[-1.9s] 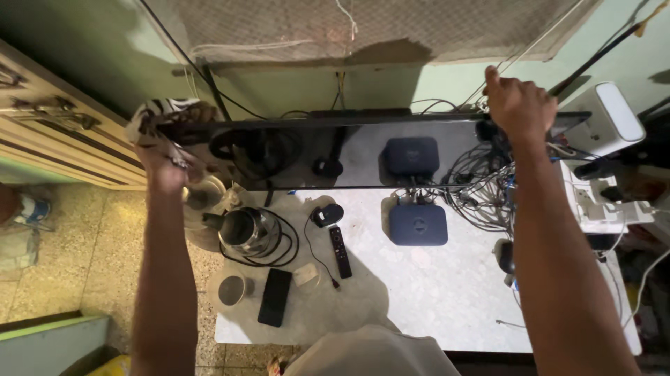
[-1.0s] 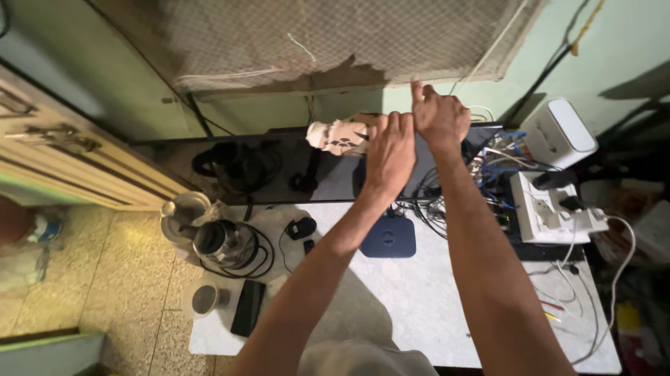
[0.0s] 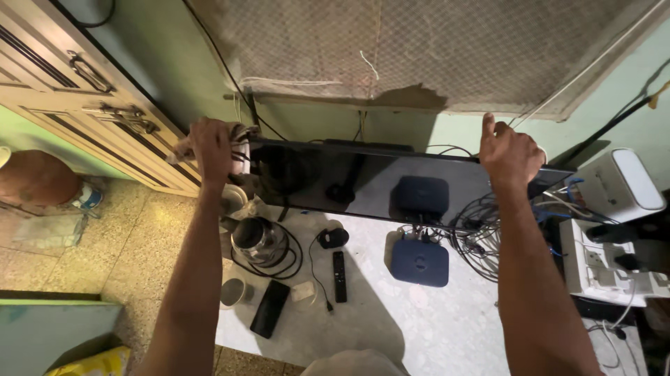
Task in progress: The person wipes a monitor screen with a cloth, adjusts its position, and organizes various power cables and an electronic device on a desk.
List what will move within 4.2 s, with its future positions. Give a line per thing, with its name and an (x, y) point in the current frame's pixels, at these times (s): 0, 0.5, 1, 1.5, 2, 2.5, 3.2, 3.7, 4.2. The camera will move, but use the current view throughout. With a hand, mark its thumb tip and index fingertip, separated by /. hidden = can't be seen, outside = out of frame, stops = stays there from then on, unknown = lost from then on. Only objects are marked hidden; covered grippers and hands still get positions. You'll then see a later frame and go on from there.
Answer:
patterned cream cloth: (222, 146) (217, 169) (240, 195) (235, 198) (216, 182) (239, 148) (413, 156) (264, 148) (393, 152)
black flat-screen monitor: (382, 184) (370, 183) (366, 183) (364, 186) (371, 186) (379, 180) (363, 182) (372, 181) (352, 176)
left hand: (220, 124)/(223, 132) (233, 165)/(237, 169) (254, 197)/(255, 197) (251, 202)/(255, 199) (231, 183)/(234, 179) (247, 134)/(249, 130) (452, 153)/(444, 144) (270, 137)/(266, 137) (441, 152)/(431, 138)
right hand: (492, 116)/(497, 135) (492, 118)/(501, 134) (492, 122)/(498, 146) (488, 137)/(498, 126) (493, 134)/(499, 131) (492, 124)/(500, 130) (482, 116)/(489, 129) (490, 116)/(496, 132) (450, 114)/(452, 112)

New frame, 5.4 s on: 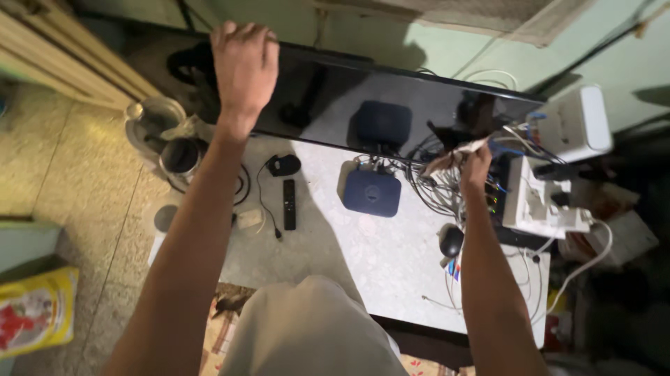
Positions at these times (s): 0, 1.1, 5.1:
patterned cream cloth: (459, 157) (502, 93) hidden
black flat-screen monitor: (330, 102) (303, 98) (422, 83)
left hand: (267, 37)/(267, 39) (267, 33)/(262, 32) (299, 77)/(297, 77)
right hand: (472, 144)/(466, 141) (524, 83)/(520, 83) unknown

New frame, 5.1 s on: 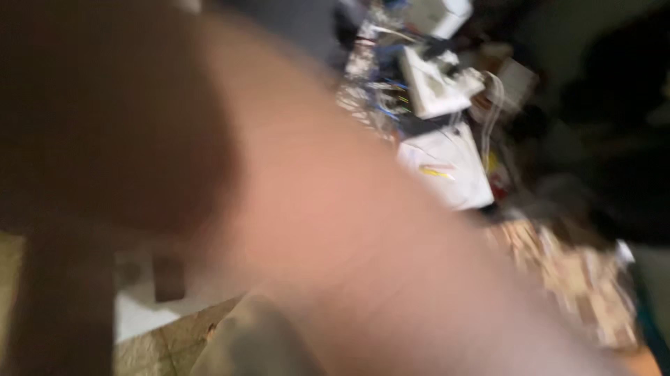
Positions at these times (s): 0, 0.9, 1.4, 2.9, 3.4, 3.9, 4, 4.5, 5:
patterned cream cloth: hidden (62, 80) (219, 52) (287, 50) (207, 51) (52, 92) (42, 98) (12, 115) (15, 129)
black flat-screen monitor: (298, 37) (232, 88) (232, 87) (234, 101) (257, 97) (271, 95) (262, 102) (230, 100) (224, 101)
left hand: (172, 69)/(171, 70) outside (204, 55)/(194, 32) (335, 57)/(331, 47) (231, 33)/outside (40, 108)/outside outside (56, 137)/(23, 127) outside/(10, 122)

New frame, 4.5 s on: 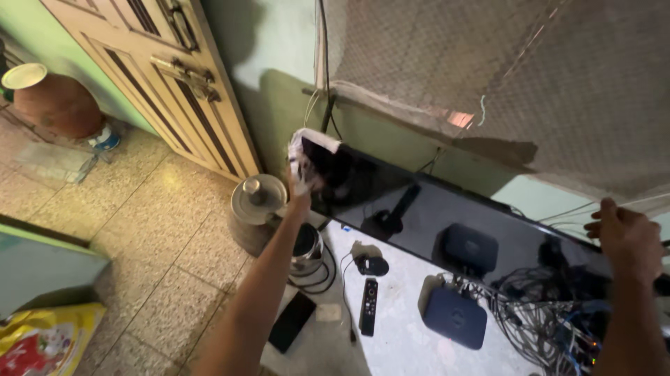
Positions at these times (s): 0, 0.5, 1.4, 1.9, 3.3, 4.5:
patterned cream cloth: (306, 155) (303, 163) (497, 214) (353, 157) (332, 149) (413, 174)
black flat-screen monitor: (440, 225) (441, 225) (447, 225) (469, 237) (469, 233) (462, 224)
left hand: (312, 178)/(304, 163) (294, 156)/(302, 158) (503, 236)/(531, 215) (368, 145)/(363, 142) (332, 130)/(332, 130) (423, 190)/(418, 160)
right hand: (606, 201)/(596, 222) (598, 202)/(590, 220) (598, 200)/(586, 215) (609, 203)/(602, 216) (587, 194)/(572, 210) (594, 204)/(581, 214)

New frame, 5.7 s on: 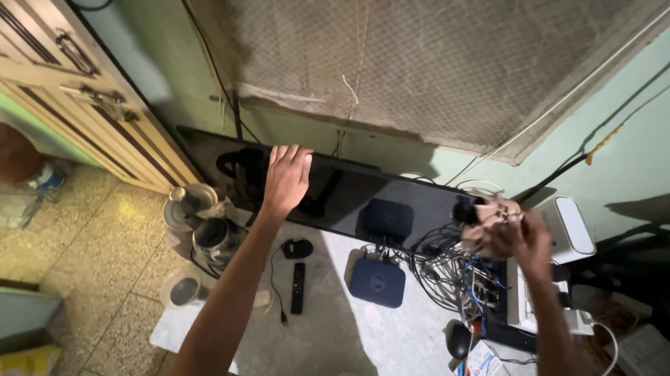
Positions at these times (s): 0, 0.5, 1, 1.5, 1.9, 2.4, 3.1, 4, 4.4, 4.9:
patterned cream cloth: (494, 225) (444, 252) (465, 241) (433, 192) (323, 174) (470, 206) (441, 253) (492, 229) (403, 197) (330, 179)
black flat-screen monitor: (343, 196) (343, 199) (336, 199) (329, 197) (327, 202) (330, 203) (328, 195) (328, 199) (312, 199) (318, 198)
left hand: (309, 157)/(310, 152) (315, 159)/(315, 154) (310, 160)/(310, 157) (309, 162)/(307, 159) (308, 173)/(302, 149) (310, 167)/(303, 146) (310, 162)/(303, 143) (310, 165)/(305, 148) (305, 166)/(299, 147) (317, 169)/(312, 151)
right hand: (510, 217)/(508, 219) (434, 249)/(435, 250) (458, 239)/(453, 244) (442, 194)/(451, 190) (333, 168)/(330, 160) (479, 218)/(496, 204) (434, 251)/(431, 244) (502, 227)/(507, 221) (410, 200)/(406, 178) (334, 185)/(334, 166)

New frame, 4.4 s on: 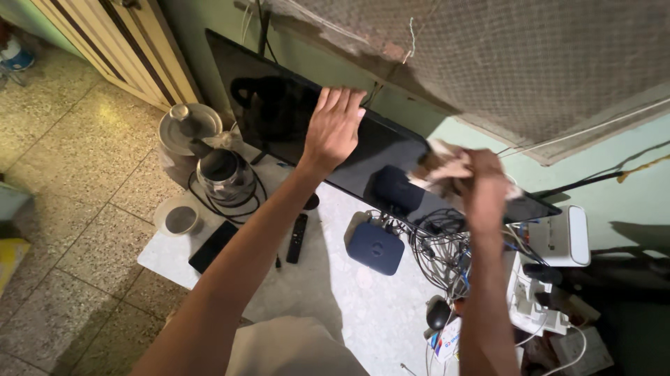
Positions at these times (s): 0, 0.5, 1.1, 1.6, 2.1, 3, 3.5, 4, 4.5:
patterned cream cloth: (452, 172) (383, 134) (524, 212) (405, 156) (365, 148) (258, 80) (254, 126) (240, 142) (241, 146)
left hand: (362, 113)/(363, 89) (373, 120)/(374, 97) (358, 99)/(360, 91) (358, 101)/(359, 88) (354, 135)/(367, 113) (241, 61)/(256, 46) (233, 98)/(242, 88) (242, 117)/(244, 111) (238, 137)/(238, 134)
right hand: (457, 178)/(463, 154) (385, 142)/(391, 121) (531, 226)/(554, 201) (407, 153)/(417, 134) (386, 127)/(390, 103) (507, 138)/(504, 152) (504, 134)/(502, 149) (503, 127)/(497, 143) (506, 126)/(497, 141)

